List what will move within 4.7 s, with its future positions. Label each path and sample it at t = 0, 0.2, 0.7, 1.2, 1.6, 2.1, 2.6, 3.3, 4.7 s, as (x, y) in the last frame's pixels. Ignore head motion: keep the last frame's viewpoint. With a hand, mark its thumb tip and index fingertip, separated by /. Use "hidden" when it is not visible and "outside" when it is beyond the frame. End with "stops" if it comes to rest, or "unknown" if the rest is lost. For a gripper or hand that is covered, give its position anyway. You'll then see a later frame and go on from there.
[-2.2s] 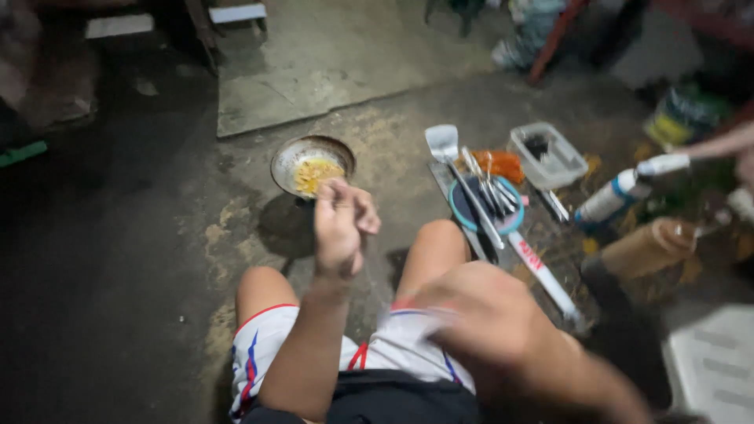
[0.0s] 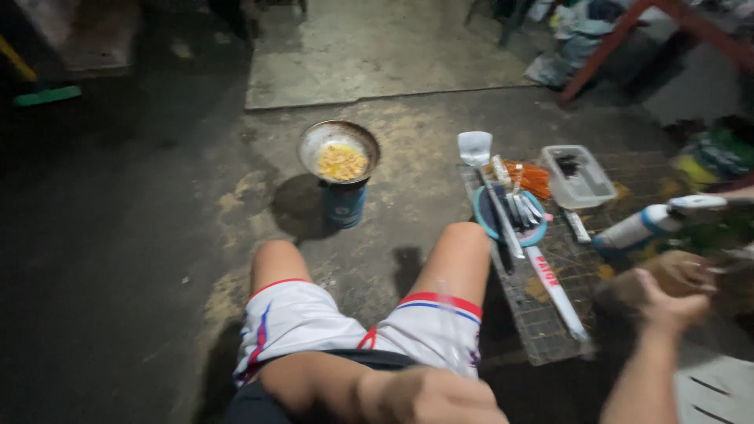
squeeze bottle of brown sauce: (660, 286) (624, 268) (483, 244) (485, 237) (534, 222) (601, 54) (618, 28) (672, 7) (665, 274)
narrow clear plastic bag: (448, 324) (400, 265) (409, 254) (416, 244) (419, 244) (420, 228) (412, 224) (400, 220) (414, 205)
left hand: (422, 417)/(433, 383) (445, 302)/(470, 312) (442, 231)/(427, 222) (427, 225)/(417, 219) (432, 218)/(424, 219) (444, 171)/(448, 194) (453, 156)/(450, 173) (455, 141)/(455, 158) (440, 121)/(457, 128)
right hand: (642, 266)/(702, 276) (625, 262)/(645, 246) (470, 261)/(498, 214) (477, 258)/(489, 203) (497, 243)/(475, 188) (470, 127)/(448, 126) (481, 86)/(465, 97) (519, 99)/(461, 60) (641, 251)/(695, 237)

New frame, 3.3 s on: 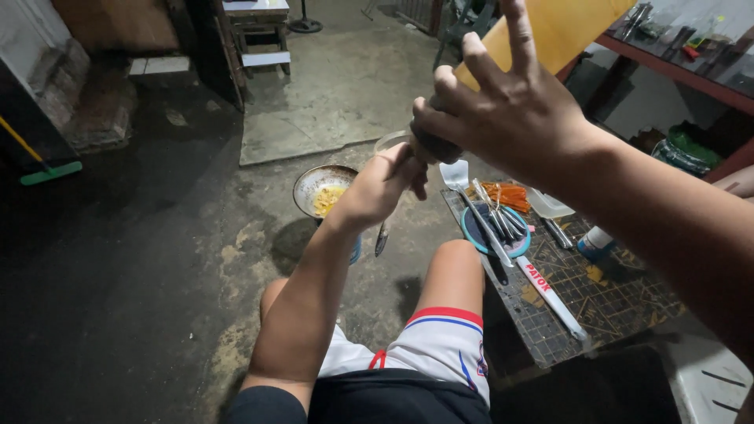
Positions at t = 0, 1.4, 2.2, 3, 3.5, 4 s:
squeeze bottle of brown sauce: (524, 47) (625, 254) (621, 270) stops
narrow clear plastic bag: (385, 227) (396, 215) (386, 227) (377, 246) (376, 253) (371, 261)
left hand: (420, 157)/(424, 172) (407, 144)/(422, 148) (407, 170)/(417, 175) (395, 191)/(398, 194) (385, 187)/(389, 194) (384, 192)/(389, 199)
right hand: (465, 120)/(414, 96) (612, 242)/(656, 224) (541, 271)/(563, 259) (384, 222)/(381, 235) (374, 237)/(373, 248) (369, 258)/(365, 253)

